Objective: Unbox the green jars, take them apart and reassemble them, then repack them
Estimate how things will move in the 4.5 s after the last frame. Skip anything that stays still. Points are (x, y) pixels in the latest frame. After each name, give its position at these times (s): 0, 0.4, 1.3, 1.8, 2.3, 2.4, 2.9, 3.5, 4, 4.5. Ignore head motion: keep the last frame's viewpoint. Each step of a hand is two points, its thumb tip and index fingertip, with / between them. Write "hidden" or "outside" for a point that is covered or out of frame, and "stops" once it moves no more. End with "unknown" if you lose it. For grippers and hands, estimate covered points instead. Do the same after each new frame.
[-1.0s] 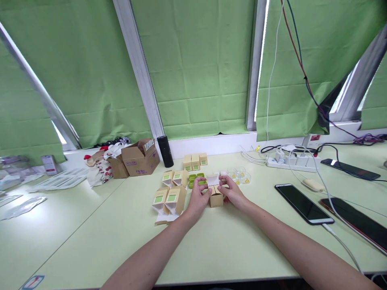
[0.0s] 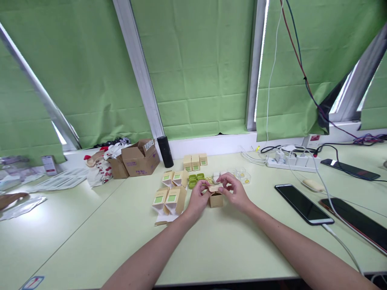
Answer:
left hand: (215, 190)/(209, 187) (209, 185)/(209, 186) (214, 188)/(210, 185) (214, 190)/(210, 186) (214, 193)/(211, 186) (214, 193)/(211, 185) (207, 185)/(205, 184) (204, 187)/(204, 183) (201, 186)/(203, 184) (216, 196)/(218, 185)
right hand: (219, 188)/(218, 184) (219, 191)/(219, 190) (219, 189)/(220, 190) (218, 190)/(218, 182) (218, 192)/(217, 182) (218, 192)/(217, 181) (223, 191)/(219, 177) (222, 198)/(217, 178) (226, 193)/(222, 192) (225, 196)/(222, 193)

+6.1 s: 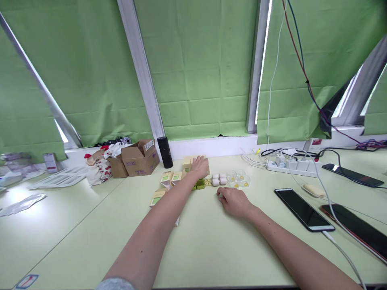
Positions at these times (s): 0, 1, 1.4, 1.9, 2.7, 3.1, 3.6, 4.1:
green square jar base: (201, 184) hidden hidden hidden (201, 185) (202, 189) (202, 189) (205, 192)
left hand: (205, 171)/(208, 165) (211, 178)/(210, 168) (213, 175)/(210, 166) (213, 173)/(211, 165) (197, 197)/(199, 193) (197, 198)/(200, 199) (196, 197)/(199, 198) (196, 198)/(201, 201)

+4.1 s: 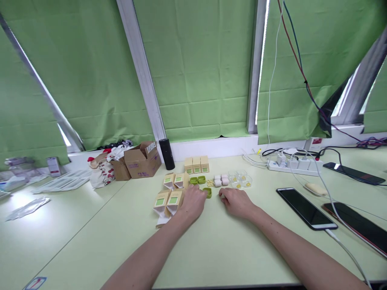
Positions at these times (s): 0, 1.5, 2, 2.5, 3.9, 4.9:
green square jar base: (207, 193) (214, 187) (213, 186) (212, 185) (214, 190) (203, 182)
left hand: (199, 198)/(204, 202) (209, 194)/(211, 183) (208, 191)/(210, 181) (208, 188)/(208, 186) (210, 196)/(215, 182) (205, 188)/(199, 177)
right hand: (226, 200)/(222, 197) (219, 192)/(218, 180) (220, 189)/(218, 179) (218, 194)/(217, 179) (216, 192)/(214, 184) (215, 194)/(210, 193)

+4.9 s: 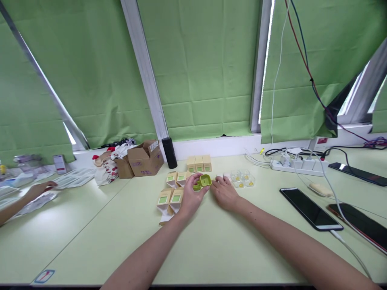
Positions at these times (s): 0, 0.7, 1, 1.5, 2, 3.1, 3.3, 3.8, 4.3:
green square jar base: (206, 180) (206, 181) (207, 182) (211, 185) (213, 186) (214, 187) (215, 188) (217, 191) (218, 192)
small gold pin: hidden hidden (217, 187) (223, 185) (224, 183) (223, 185) (221, 187) hidden hidden
left hand: (208, 186)/(202, 176) (208, 187)/(203, 176) (209, 187)/(204, 177) (212, 192)/(209, 180) (214, 192)/(211, 180) (216, 194)/(214, 182) (217, 195)/(216, 184) (219, 198)/(218, 185) (219, 199)/(219, 186)
right hand: (218, 192)/(213, 191) (220, 196)/(213, 199) (225, 191)/(216, 190) (225, 179)/(225, 186) (229, 177)/(229, 184) (224, 187)/(222, 185) (225, 189)/(220, 187) (225, 190)/(220, 191) (226, 190)/(221, 193)

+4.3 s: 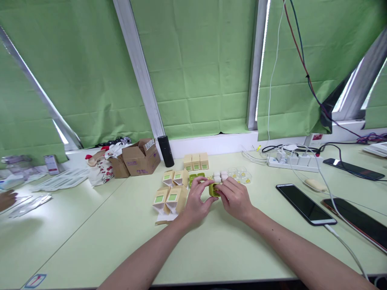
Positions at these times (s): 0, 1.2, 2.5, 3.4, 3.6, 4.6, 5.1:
left hand: (215, 197)/(215, 184) (213, 195)/(213, 180) (210, 188)/(211, 189) stops
right hand: (221, 188)/(216, 191) (221, 193)/(213, 186) (220, 190)/(215, 180) stops

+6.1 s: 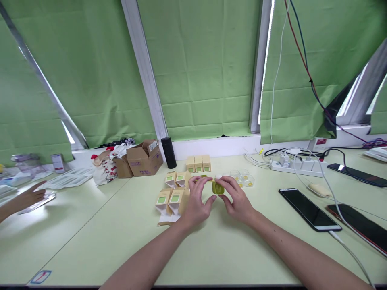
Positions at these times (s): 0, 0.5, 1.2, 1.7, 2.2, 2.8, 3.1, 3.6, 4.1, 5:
green square jar base: (218, 187) (216, 189) (215, 189) (215, 189) (215, 188) (215, 188) (215, 188) (216, 187) (217, 184) (210, 183)
right hand: (224, 194)/(216, 181) (222, 195)/(214, 191) (223, 195)/(213, 189) (223, 194)/(214, 190) (223, 195)/(213, 189) (223, 195)/(214, 190) (224, 194)/(213, 190) (223, 194)/(213, 188) (223, 185)/(221, 189) (231, 181)/(229, 180)

